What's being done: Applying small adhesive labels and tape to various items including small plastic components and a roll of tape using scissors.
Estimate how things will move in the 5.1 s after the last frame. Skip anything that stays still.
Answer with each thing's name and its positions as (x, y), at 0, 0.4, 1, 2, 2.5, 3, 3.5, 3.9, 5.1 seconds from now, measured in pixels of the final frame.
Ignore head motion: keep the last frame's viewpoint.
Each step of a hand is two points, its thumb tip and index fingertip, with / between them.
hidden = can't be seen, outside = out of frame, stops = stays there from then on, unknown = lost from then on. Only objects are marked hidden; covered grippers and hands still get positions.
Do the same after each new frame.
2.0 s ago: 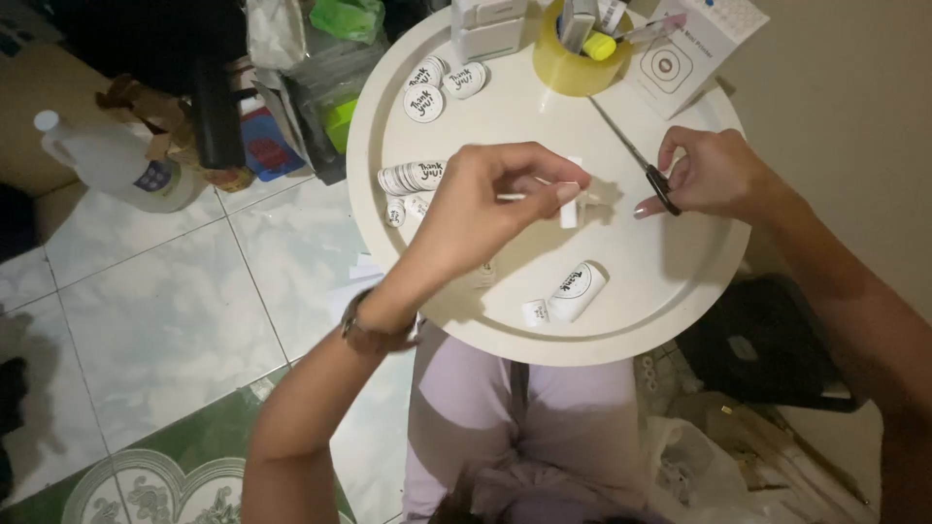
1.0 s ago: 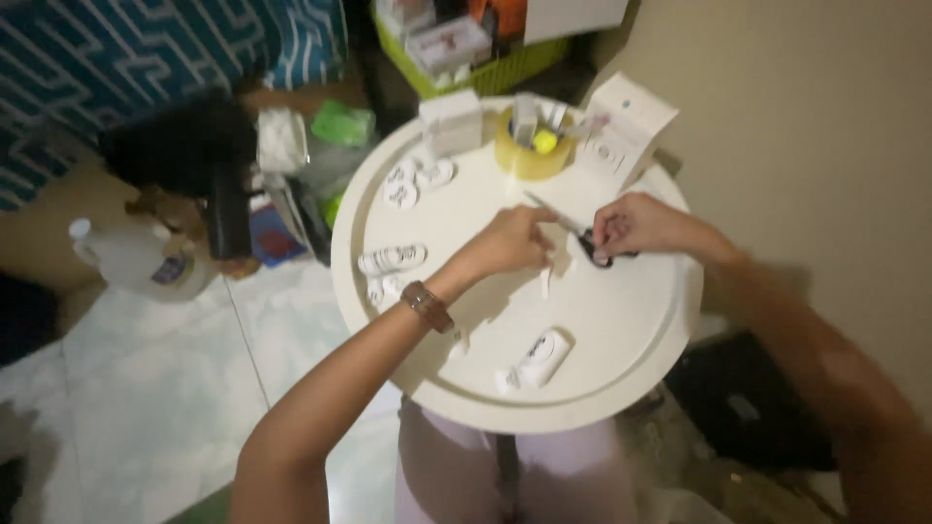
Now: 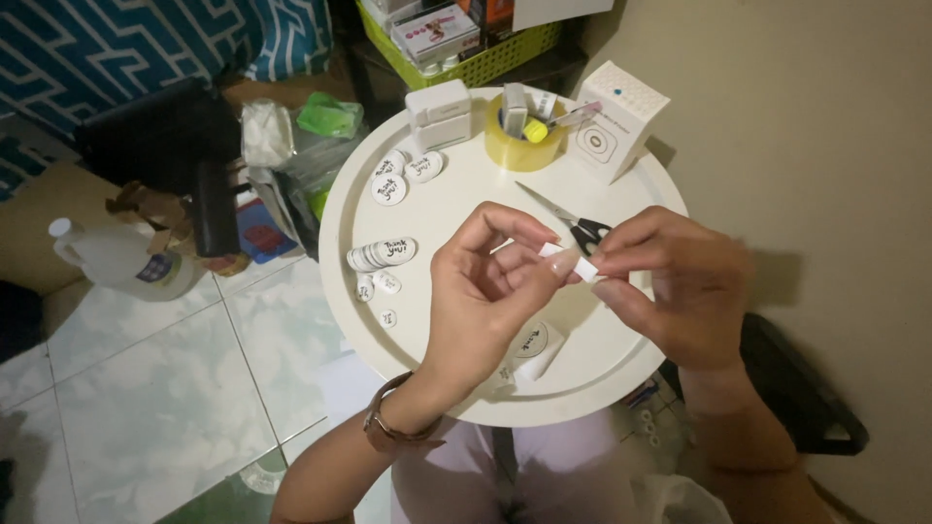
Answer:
small white adhesive label: (571, 262) (546, 251) (514, 248) (503, 240) (515, 237) (532, 249) (532, 250) (532, 254) (527, 266)
left hand: (567, 261)/(553, 240) (538, 251)/(525, 234) (522, 245)/(506, 250) (513, 238)/(489, 243) (500, 234)/(492, 205) (512, 264)/(520, 246) (508, 276)/(522, 252) (505, 270)/(518, 252) (511, 279)/(518, 262)
right hand: (594, 276)/(596, 264) (571, 266)/(563, 256) (538, 260)/(536, 258) (528, 253)/(527, 247) (535, 250)/(531, 245) (538, 259)/(535, 256) (539, 265)/(537, 258) (535, 260)/(535, 257) (536, 267)/(534, 267)

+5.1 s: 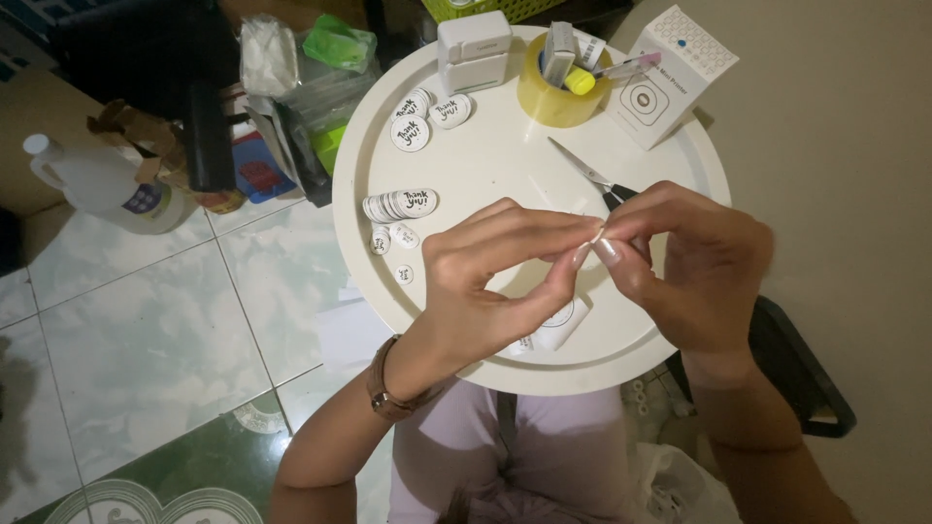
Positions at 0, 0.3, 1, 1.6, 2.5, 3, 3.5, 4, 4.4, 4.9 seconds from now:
small white adhesive label: (599, 236) (597, 238) (596, 240) (601, 238) (580, 236) (567, 230) (565, 235) (576, 248) (577, 245) (584, 250)
left hand: (581, 249)/(598, 231) (575, 250)/(595, 235) (569, 246)/(590, 235) (583, 253)/(598, 233) (551, 248)/(562, 242) (555, 244)/(559, 237) (547, 247)/(555, 243) (559, 259)/(567, 248) (558, 255)/(564, 241) (559, 261)/(572, 254)
right hand: (603, 237)/(602, 237) (599, 239)/(602, 241) (598, 242)/(598, 242) (602, 239)/(606, 243) (587, 240)/(591, 250) (571, 236)/(572, 241) (573, 239)/(572, 242) (586, 252)/(590, 255) (588, 258)/(589, 252) (593, 251)/(592, 252)

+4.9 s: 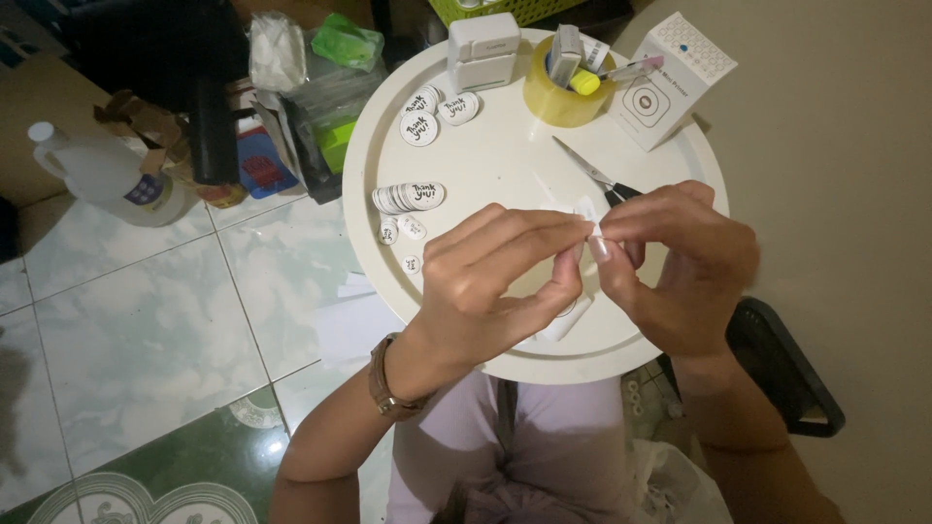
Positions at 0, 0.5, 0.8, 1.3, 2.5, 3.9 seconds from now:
small white adhesive label: (596, 231) (593, 233) (600, 232) (614, 227) (630, 292) (636, 329)
left hand: (574, 239)/(586, 232) (561, 235)/(574, 226) (561, 227)/(581, 221) (571, 219)/(586, 221) (612, 277)/(634, 294) (678, 361)/(697, 316)
right hand: (602, 236)/(603, 235) (610, 240)/(611, 242) (624, 239)/(622, 243) (639, 232)/(643, 229) (660, 304)/(654, 314) (659, 340)/(661, 268)

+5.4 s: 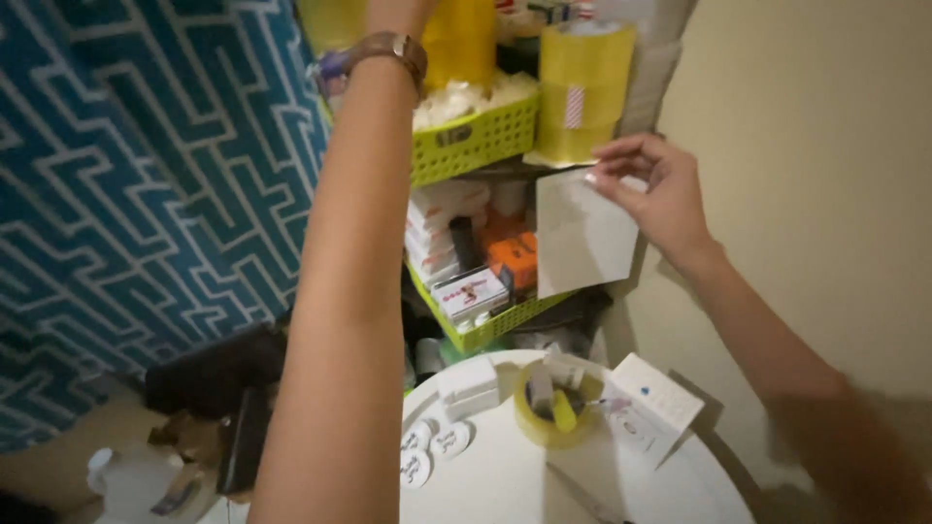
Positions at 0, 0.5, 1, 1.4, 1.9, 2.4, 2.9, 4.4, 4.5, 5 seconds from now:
small white adhesive label: (585, 178) (629, 178) (637, 179) (759, 380) outside outside outside outside outside outside
thick golden-yellow tape roll: hidden hidden outside (600, 327) outside outside outside outside outside outside
right hand: (586, 182)/(598, 145) (642, 181)/(649, 148) (650, 182)/(670, 128) (790, 385)/(822, 318) outside outside outside outside outside outside

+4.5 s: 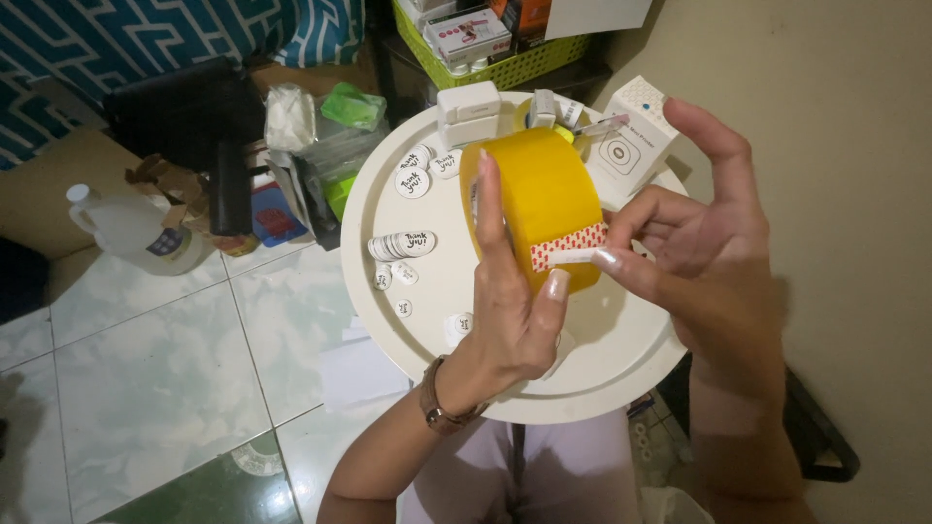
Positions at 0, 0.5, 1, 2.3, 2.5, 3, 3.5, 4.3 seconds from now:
small white adhesive label: (574, 256) (562, 262) (562, 260) (558, 270) (570, 279) (603, 292) stops
thick golden-yellow tape roll: (534, 211) (524, 212) (524, 213) (544, 233) (556, 237) (569, 238) (559, 240) (563, 251)
left hand: (564, 272)/(490, 167) (552, 268)/(486, 178) (552, 258)/(483, 185) (511, 266)/(483, 174) (520, 276)/(506, 184) (558, 310)/(541, 203) (576, 329)/(564, 213) (571, 286)/(560, 190)
right hand: (604, 259)/(670, 116) (581, 265)/(649, 121) (571, 260)/(668, 114) (630, 262)/(639, 224) (638, 272)/(645, 248) (607, 334)/(625, 337) (590, 309)/(620, 298) (596, 303)/(618, 295)

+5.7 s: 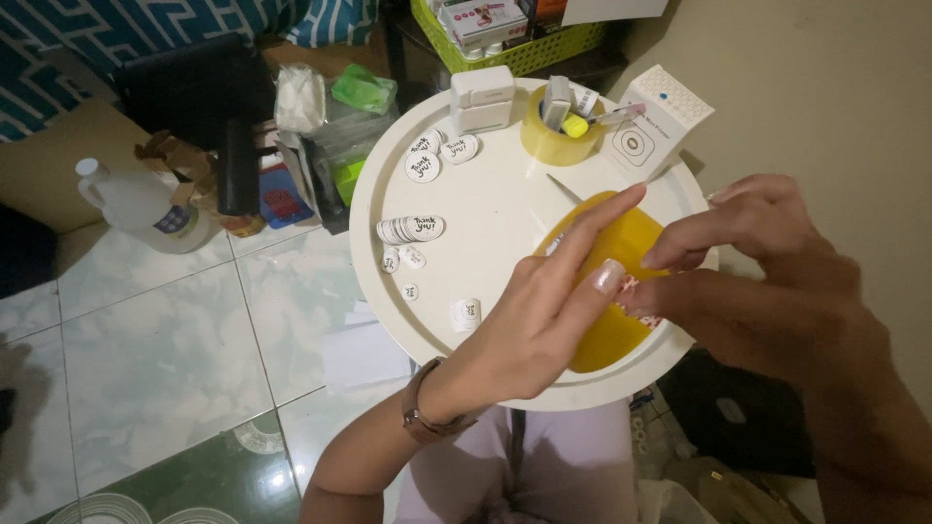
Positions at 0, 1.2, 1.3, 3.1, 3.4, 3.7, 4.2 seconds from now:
small white adhesive label: hidden (819, 250) (833, 257) hidden hidden (726, 223) (868, 284)
thick golden-yellow tape roll: (601, 281) (574, 258) (539, 227) (507, 184) (500, 194) stops
pale yellow tape roll with red patterned tab: hidden hidden hidden hidden outside (560, 153) (639, 298)
left hand: (610, 263)/(639, 189) (584, 240)/(588, 164) (550, 217)/(550, 140) (516, 239)/(531, 160) (488, 150)/(494, 101) (524, 166)/(538, 116) (657, 378)/(636, 227)
right hand: (633, 284)/(640, 299) (838, 276)/(855, 234) (841, 313)/(866, 227) unknown

